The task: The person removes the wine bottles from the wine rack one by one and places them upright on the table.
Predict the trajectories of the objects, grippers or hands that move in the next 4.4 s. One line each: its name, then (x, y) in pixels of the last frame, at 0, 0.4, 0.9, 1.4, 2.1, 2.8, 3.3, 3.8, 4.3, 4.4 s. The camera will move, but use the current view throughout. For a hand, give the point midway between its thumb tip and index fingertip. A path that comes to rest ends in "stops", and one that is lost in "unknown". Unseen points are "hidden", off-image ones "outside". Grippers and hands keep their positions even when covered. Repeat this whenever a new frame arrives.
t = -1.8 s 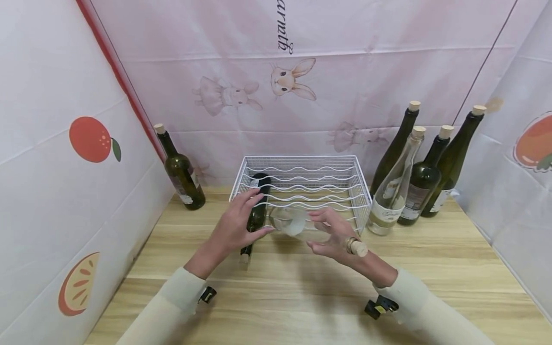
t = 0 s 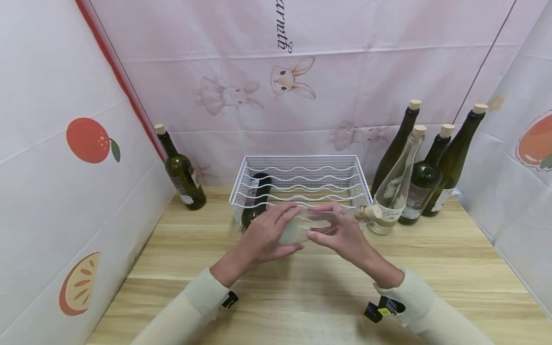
clear glass wine bottle: (316, 221) (316, 220) (313, 214) (300, 204) (267, 190) (226, 184) (213, 189) (206, 189) (199, 188) (198, 188)
left hand: (298, 227) (299, 227) (296, 222) (287, 213) (257, 201) (224, 191) (212, 192) (205, 192) (197, 191) (196, 190)
right hand: (305, 222) (305, 220) (302, 218) (296, 222) (285, 232) (281, 234) (275, 231) (271, 230) (267, 229) (265, 229)

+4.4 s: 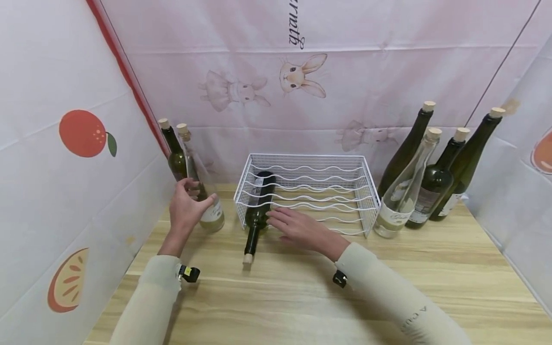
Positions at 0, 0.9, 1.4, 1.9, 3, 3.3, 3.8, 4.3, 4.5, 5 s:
clear glass wine bottle: (201, 185) (191, 182) stops
dark green wine bottle: (259, 209) (259, 209) (259, 209) (255, 209) (254, 207) (253, 207) (252, 211) (249, 213) (249, 214) (254, 222)
left hand: (200, 187) (190, 185) (189, 185) (187, 184) (187, 184) (187, 183) (186, 183) (181, 184) stops
right hand: (270, 229) (261, 225) (255, 221) (250, 217) (246, 214) (246, 213) (247, 217) (249, 222) (250, 224) (255, 230)

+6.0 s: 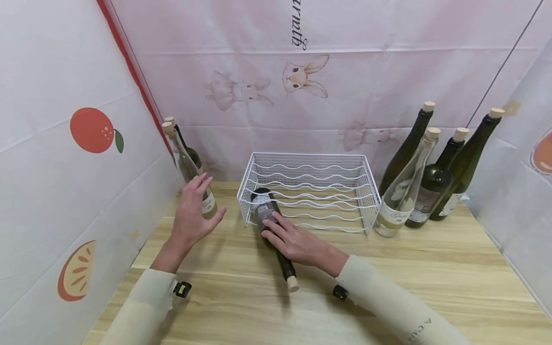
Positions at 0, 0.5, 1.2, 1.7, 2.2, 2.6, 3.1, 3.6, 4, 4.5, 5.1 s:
dark green wine bottle: (272, 227) (276, 228) (280, 231) (282, 230) (289, 229) (291, 226) (294, 225) (294, 224) (293, 223) (288, 219) (270, 213)
left hand: (214, 194) (228, 204) (248, 213) (256, 216) (268, 221) (275, 224) (282, 224) (282, 225) (281, 225) (277, 221) (263, 218)
right hand: (266, 235) (274, 233) (278, 239) (281, 235) (286, 227) (285, 222) (286, 220) (287, 220) (287, 219) (290, 218) (299, 212)

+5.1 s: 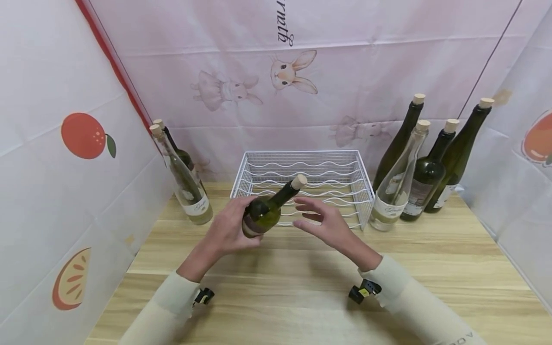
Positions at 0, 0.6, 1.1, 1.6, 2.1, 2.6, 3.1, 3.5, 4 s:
dark green wine bottle: (263, 213) (242, 210) (231, 205) (222, 204) (212, 198) (211, 189) (212, 181) (215, 178) (218, 176)
left hand: (256, 217) (238, 213) (226, 211) (217, 208) (207, 199) (208, 190) (210, 183) (214, 181) (216, 178)
right hand: (292, 210) (319, 195) (343, 182) (361, 179) stops

